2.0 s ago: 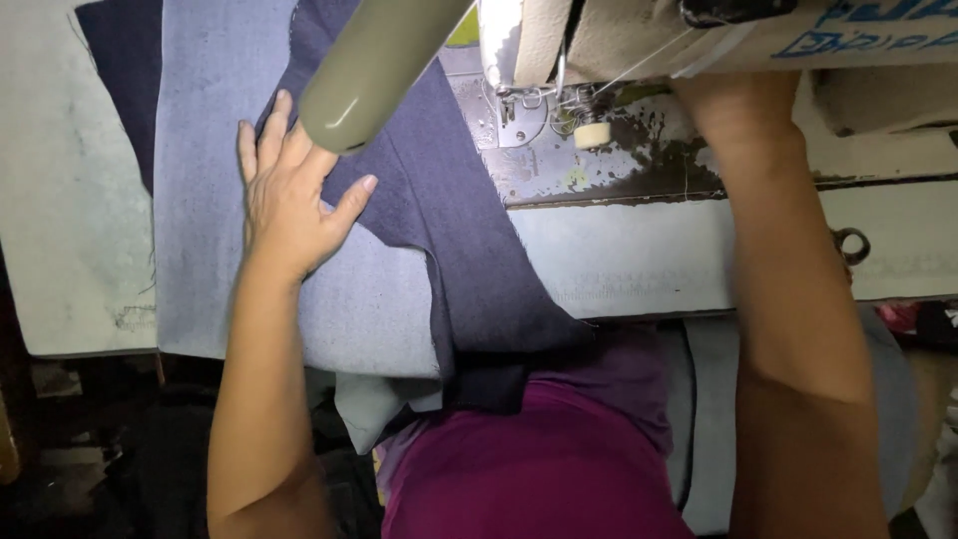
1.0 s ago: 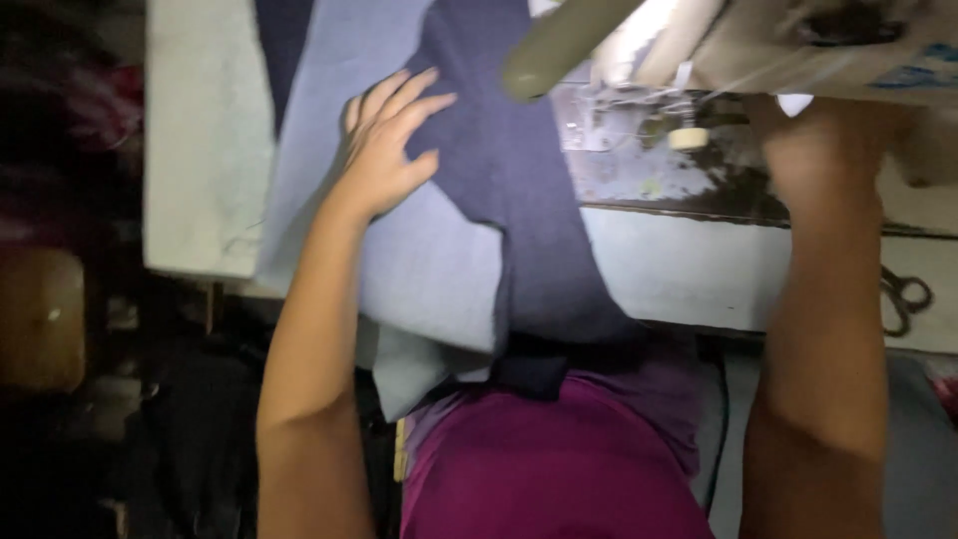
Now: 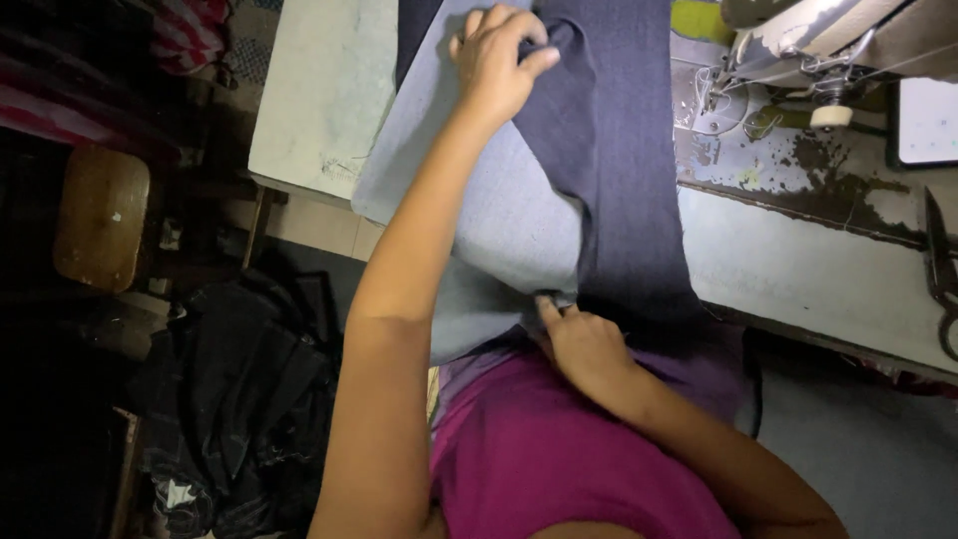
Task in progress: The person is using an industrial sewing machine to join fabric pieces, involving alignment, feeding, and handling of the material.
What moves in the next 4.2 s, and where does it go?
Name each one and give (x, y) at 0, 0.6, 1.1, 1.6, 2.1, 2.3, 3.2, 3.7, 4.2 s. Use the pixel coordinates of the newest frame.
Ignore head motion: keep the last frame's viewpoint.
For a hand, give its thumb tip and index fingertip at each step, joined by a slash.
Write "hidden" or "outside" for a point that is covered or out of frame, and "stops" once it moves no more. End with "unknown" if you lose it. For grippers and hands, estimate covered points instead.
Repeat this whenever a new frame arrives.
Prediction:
light blue denim panel: (494, 202) (540, 176) (553, 158) (546, 159) (534, 185) (526, 187) (519, 180) (526, 220) (551, 204)
dark navy denim panel: (626, 165) (626, 165) (626, 165) (387, 94) (374, 122) (373, 117) (365, 118) (410, 142) (438, 122)
left hand: (554, 53)/(541, 43) outside outside outside (609, 40)/(617, 22) (604, 45)/(614, 46) (588, 32)/(593, 20) (640, 196)/(659, 138) (675, 174)/(700, 120)
right hand: (558, 329)/(546, 301) (662, 275)/(645, 288) (652, 177)/(645, 152) (624, 223)/(619, 190) (611, 266)/(597, 228) (607, 253)/(601, 230) (605, 219)/(606, 182) (753, 125)/(755, 114) (761, 116)/(762, 103)

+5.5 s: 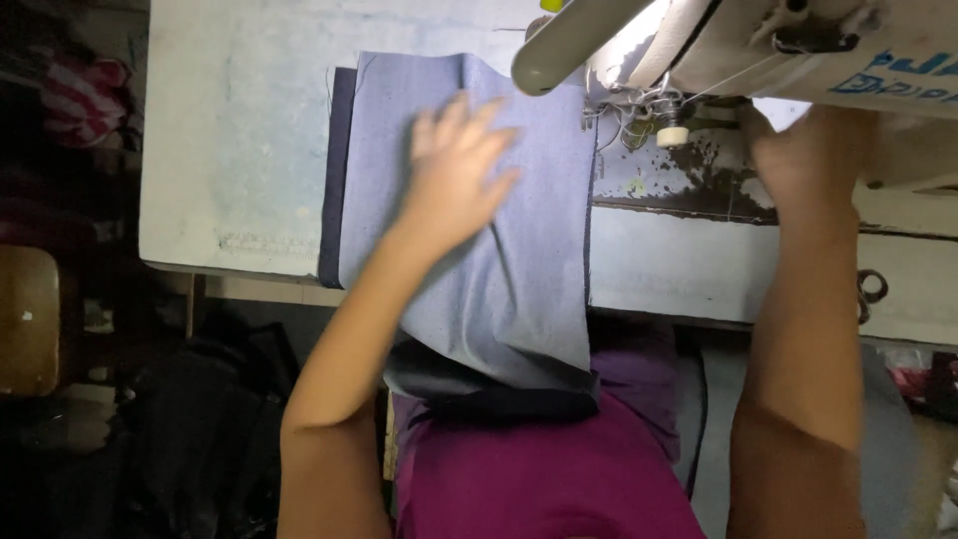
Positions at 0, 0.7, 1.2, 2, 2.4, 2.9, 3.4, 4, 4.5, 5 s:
light blue denim panel: (479, 232) (471, 222) (460, 233) (455, 214) (451, 226) (454, 211) (450, 196) (455, 197) (440, 171) (442, 197)
dark navy denim panel: (335, 180) (334, 142) (500, 417) (493, 400) (477, 408) (491, 409) (487, 372) (489, 371) (505, 290) (569, 267)
left hand: (515, 170)/(516, 137) (374, 212)/(341, 194) (329, 217)/(316, 209) (351, 192)/(315, 184) (331, 187)/(305, 175) (550, 291)/(577, 251) (567, 216)/(595, 182) (557, 263)/(580, 230) (546, 184)/(581, 155) (501, 428)/(509, 420)
right hand: (742, 103)/(819, 65) (706, 162)/(725, 154) (567, 364)/(552, 359) (532, 365)/(556, 391) (531, 363)/(558, 394) (546, 364)/(566, 389) (557, 339)/(562, 366) (582, 323)/(575, 355) (574, 319)/(559, 327) (582, 316)/(580, 312)

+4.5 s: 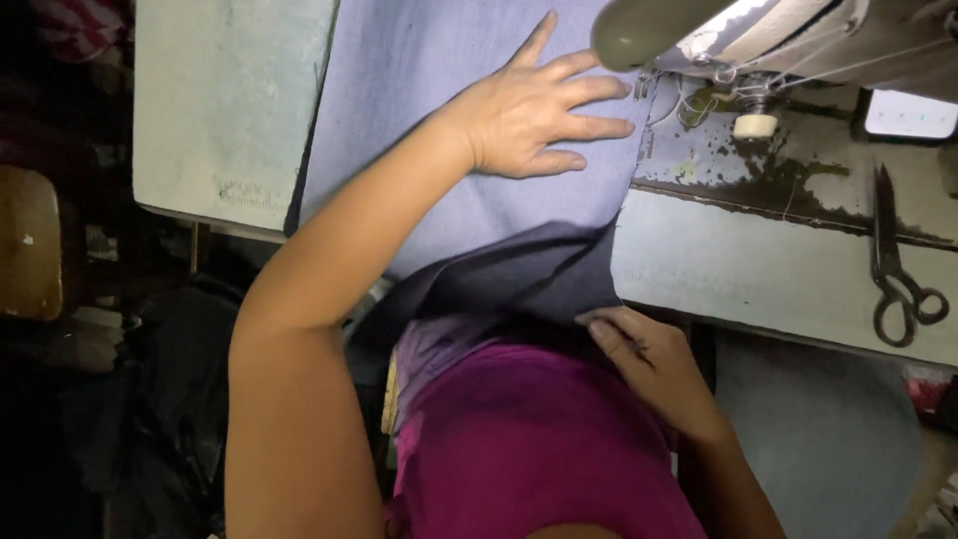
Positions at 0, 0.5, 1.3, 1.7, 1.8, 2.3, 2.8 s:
light blue denim panel: (464, 135) (464, 166) (485, 184) (476, 191) (479, 190) (475, 192) (468, 172)
dark navy denim panel: (524, 277) (597, 258) hidden hidden hidden (618, 230) (641, 152)
left hand: (583, 161)/(628, 132) (505, 422)/(514, 411) (367, 205)/(327, 191) (317, 180)/(301, 183) (346, 192)/(308, 186) (337, 180)/(317, 185) (581, 264)/(610, 219)
right hand: (598, 319)/(578, 321) (606, 314)/(602, 307) (606, 325)/(613, 314) (606, 302)/(604, 275) (606, 294)/(602, 277) (603, 286)/(597, 274) (607, 297)/(598, 270)

